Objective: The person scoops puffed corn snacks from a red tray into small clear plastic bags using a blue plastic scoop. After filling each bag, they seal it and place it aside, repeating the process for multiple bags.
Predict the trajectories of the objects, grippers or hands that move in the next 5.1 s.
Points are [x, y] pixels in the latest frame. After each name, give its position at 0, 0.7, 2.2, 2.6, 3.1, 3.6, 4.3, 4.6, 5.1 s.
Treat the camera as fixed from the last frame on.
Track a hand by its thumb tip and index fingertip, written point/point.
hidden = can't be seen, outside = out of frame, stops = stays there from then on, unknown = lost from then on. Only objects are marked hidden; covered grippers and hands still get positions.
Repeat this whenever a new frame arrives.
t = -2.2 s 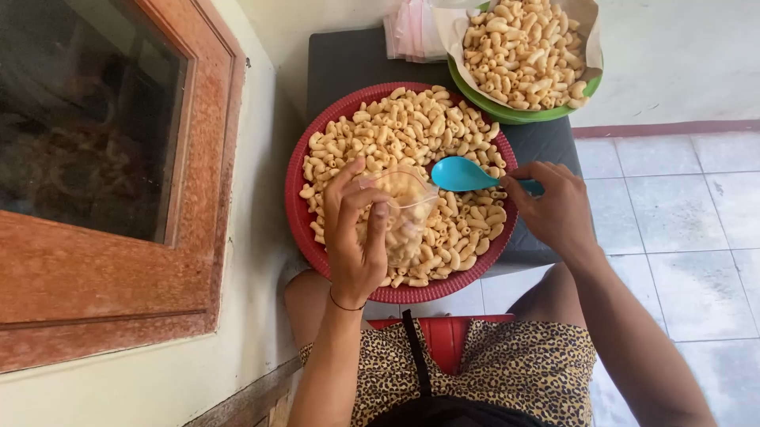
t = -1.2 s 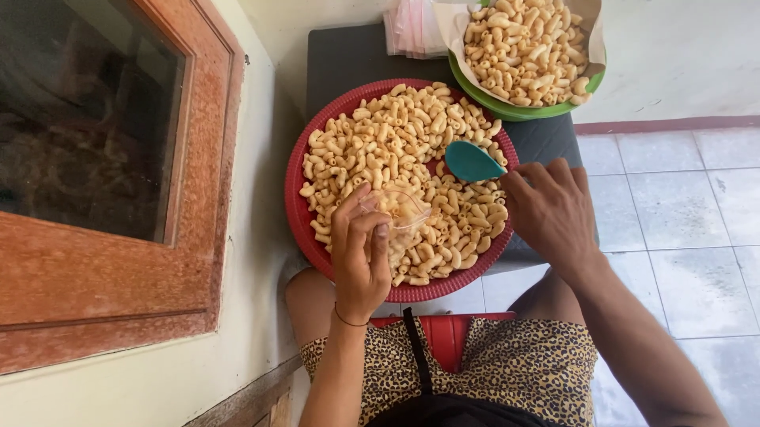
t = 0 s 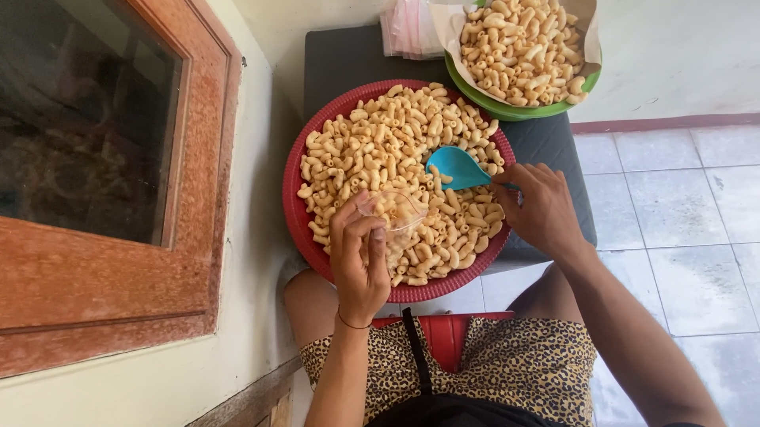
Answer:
blue plastic scoop: [465, 171] [464, 164] [474, 158] [472, 164] [468, 167] [471, 169] [449, 170] [454, 160] [465, 174]
clear zip bag of snacks: [397, 224] [396, 224] [397, 225] [397, 225] [396, 224] [395, 224] [418, 221] [412, 215] [409, 221]
left hand: [377, 231]/[386, 226] [374, 229]/[384, 223] [377, 231]/[385, 226] [376, 231]/[384, 224] [375, 230]/[386, 223] [370, 227]/[381, 220] [402, 206]/[408, 197] [391, 207]/[400, 195] [386, 211]/[395, 203]
right hand: [495, 186]/[499, 183] [489, 183]/[495, 184] [504, 175]/[502, 177] [503, 177]/[501, 179] [495, 182]/[498, 182] [502, 177]/[507, 178] [489, 184]/[497, 195] [500, 183]/[510, 200] [497, 183]/[501, 176]

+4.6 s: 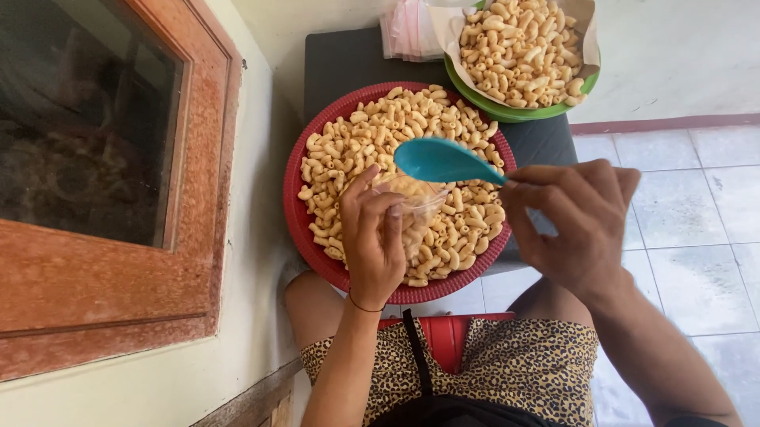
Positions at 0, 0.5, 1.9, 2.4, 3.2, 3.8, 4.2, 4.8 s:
blue plastic scoop: [454, 163] [465, 176] [471, 181] stops
clear zip bag of snacks: [412, 217] [409, 222] [415, 225] [421, 217] [418, 218] [411, 223] [414, 227] [422, 234]
left hand: [392, 209]/[400, 197] [387, 213]/[395, 205] [417, 241]/[404, 179] [424, 229]/[414, 208] [422, 230]/[416, 227] [403, 213]/[391, 194] [414, 226]/[392, 196] [414, 227]/[395, 197]
right hand: [500, 184]/[510, 201] [496, 185]/[500, 178] [456, 193]/[449, 196] [426, 236]/[420, 210] [427, 231]/[416, 206] [418, 236]/[411, 223] [412, 239]/[415, 236] [419, 221]/[422, 231]

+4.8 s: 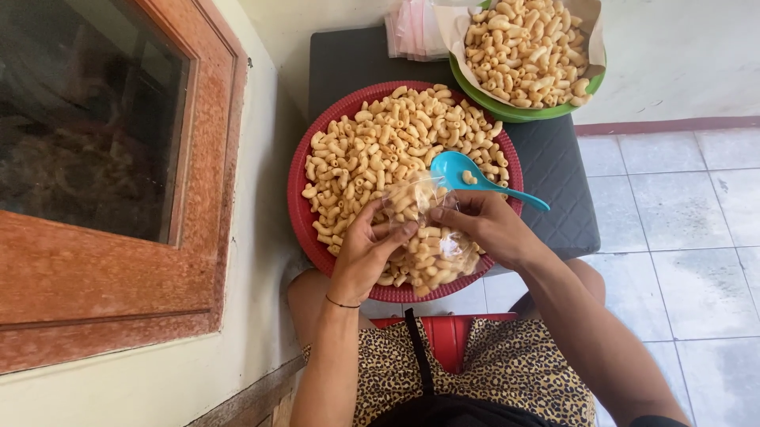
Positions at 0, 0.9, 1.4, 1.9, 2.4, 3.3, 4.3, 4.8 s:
clear zip bag of snacks: [425, 232] [429, 231] [428, 232] [425, 237] [428, 239] [431, 244] [430, 249] [433, 250]
left hand: [418, 226]/[399, 196] [410, 220]/[394, 198] [414, 234]/[399, 205] [414, 234]/[401, 200] [414, 232]/[399, 204] [424, 235]/[407, 207] [419, 216]/[414, 216] [417, 212]/[416, 227]
right hand: [422, 220]/[425, 230] [424, 221]/[422, 221] [425, 226]/[418, 221] [425, 232]/[420, 216] [423, 226]/[424, 208] [428, 221]/[430, 207] [417, 236]/[417, 226] [413, 216]/[411, 219]

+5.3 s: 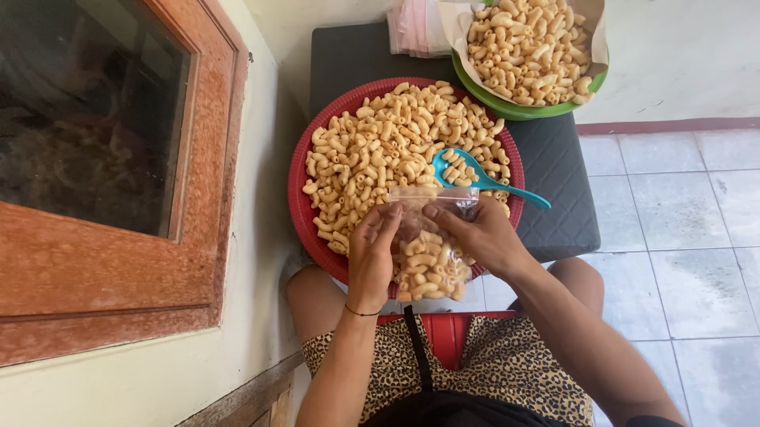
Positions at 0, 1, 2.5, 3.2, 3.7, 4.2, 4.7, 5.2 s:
clear zip bag of snacks: [431, 243] [417, 253] [400, 221] [415, 222] [415, 218] [416, 228] [417, 234] [419, 227]
left hand: [397, 210]/[404, 221] [406, 211]/[409, 216] [425, 234]/[368, 181] [381, 210]/[389, 215] [436, 243]/[418, 214] [394, 209]/[397, 195] [409, 214]/[409, 207] [404, 210]/[411, 198]
right hand: [420, 213]/[421, 218] [416, 216]/[413, 236] [430, 214]/[427, 207] [433, 199]/[432, 201] [444, 183]/[450, 194] [441, 203]/[438, 194] [434, 211]/[430, 198] [434, 201]/[432, 193]

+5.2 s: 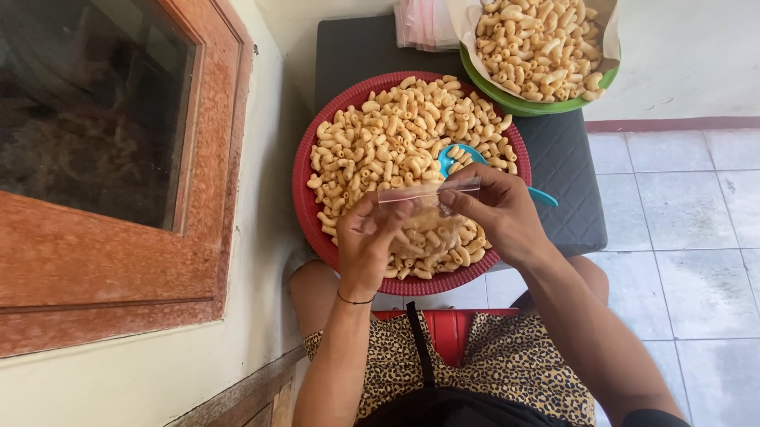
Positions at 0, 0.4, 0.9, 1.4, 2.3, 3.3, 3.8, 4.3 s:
left hand: [411, 207]/[418, 194] [413, 206]/[415, 197] [403, 200]/[414, 189] [412, 206]/[419, 197] [402, 202]/[415, 192] [406, 211]/[414, 199] [405, 212]/[408, 209] [413, 214]/[411, 206]
right hand: [441, 198]/[439, 190] [432, 207]/[431, 198] [426, 202]/[424, 194] [432, 200]/[432, 186] [432, 204]/[432, 198] [432, 210]/[431, 205] [435, 222]/[431, 208] [432, 224]/[427, 212]

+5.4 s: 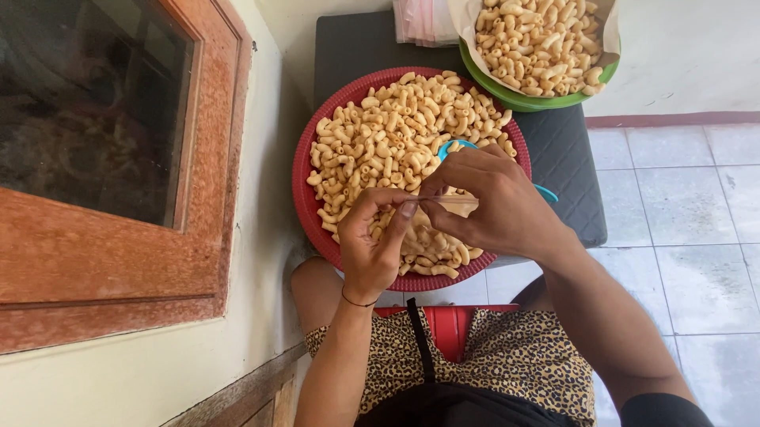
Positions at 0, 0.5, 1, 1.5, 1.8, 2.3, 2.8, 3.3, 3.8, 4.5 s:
clear zip bag of snacks: [426, 230] [425, 225] [419, 222] [404, 197] [408, 163] [442, 162] [613, 166] [561, 154] stops
stack of empty pinkish zip bags: [423, 21] [423, 21] [423, 21] [423, 21] [423, 21] [423, 21] [423, 21] [423, 21] [423, 21] [411, 4]
left hand: [413, 203]/[415, 200] [392, 202]/[397, 197] [395, 199]/[400, 195] [366, 175]/[372, 177] [414, 194]/[405, 176] [437, 215]/[423, 181] [345, 252]/[341, 239] [313, 277]/[312, 269] [324, 271]/[329, 270] [331, 267]/[334, 267]
right hand: [427, 209]/[425, 201] [442, 208]/[440, 198] [451, 204]/[448, 193] [427, 247]/[424, 185] [427, 231]/[419, 195] [451, 230]/[445, 194] [615, 185]/[627, 174] [564, 127]/[568, 122] [405, 48]/[421, 31] [426, 31]/[424, 17]

